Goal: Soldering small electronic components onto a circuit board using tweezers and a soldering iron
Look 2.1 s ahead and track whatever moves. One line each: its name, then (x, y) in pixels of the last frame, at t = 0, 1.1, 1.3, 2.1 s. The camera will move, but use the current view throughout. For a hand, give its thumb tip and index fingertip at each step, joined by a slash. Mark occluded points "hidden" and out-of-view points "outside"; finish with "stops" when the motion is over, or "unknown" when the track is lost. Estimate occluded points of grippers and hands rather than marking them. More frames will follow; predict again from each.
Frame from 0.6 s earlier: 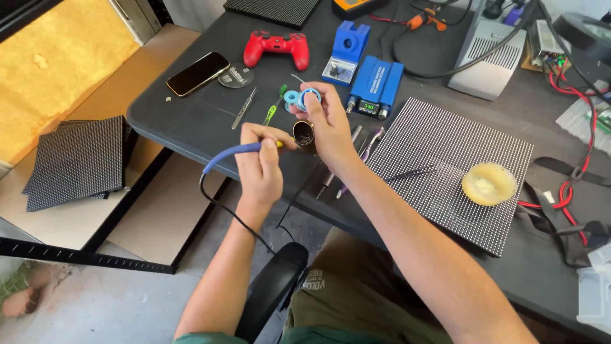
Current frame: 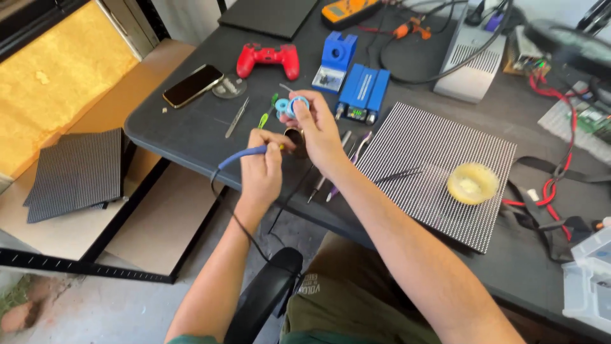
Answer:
blue and yellow soldering iron: (261, 150) (440, 183) (432, 183) (432, 186)
blue spool of solder wire: (299, 106) (518, 244) (518, 241) (514, 240)
left hand: (268, 140)/(283, 145) (428, 175)/(439, 179) (417, 176)/(429, 180) (417, 183)/(432, 183)
right hand: (297, 103)/(290, 98) (502, 247)/(521, 239) stops

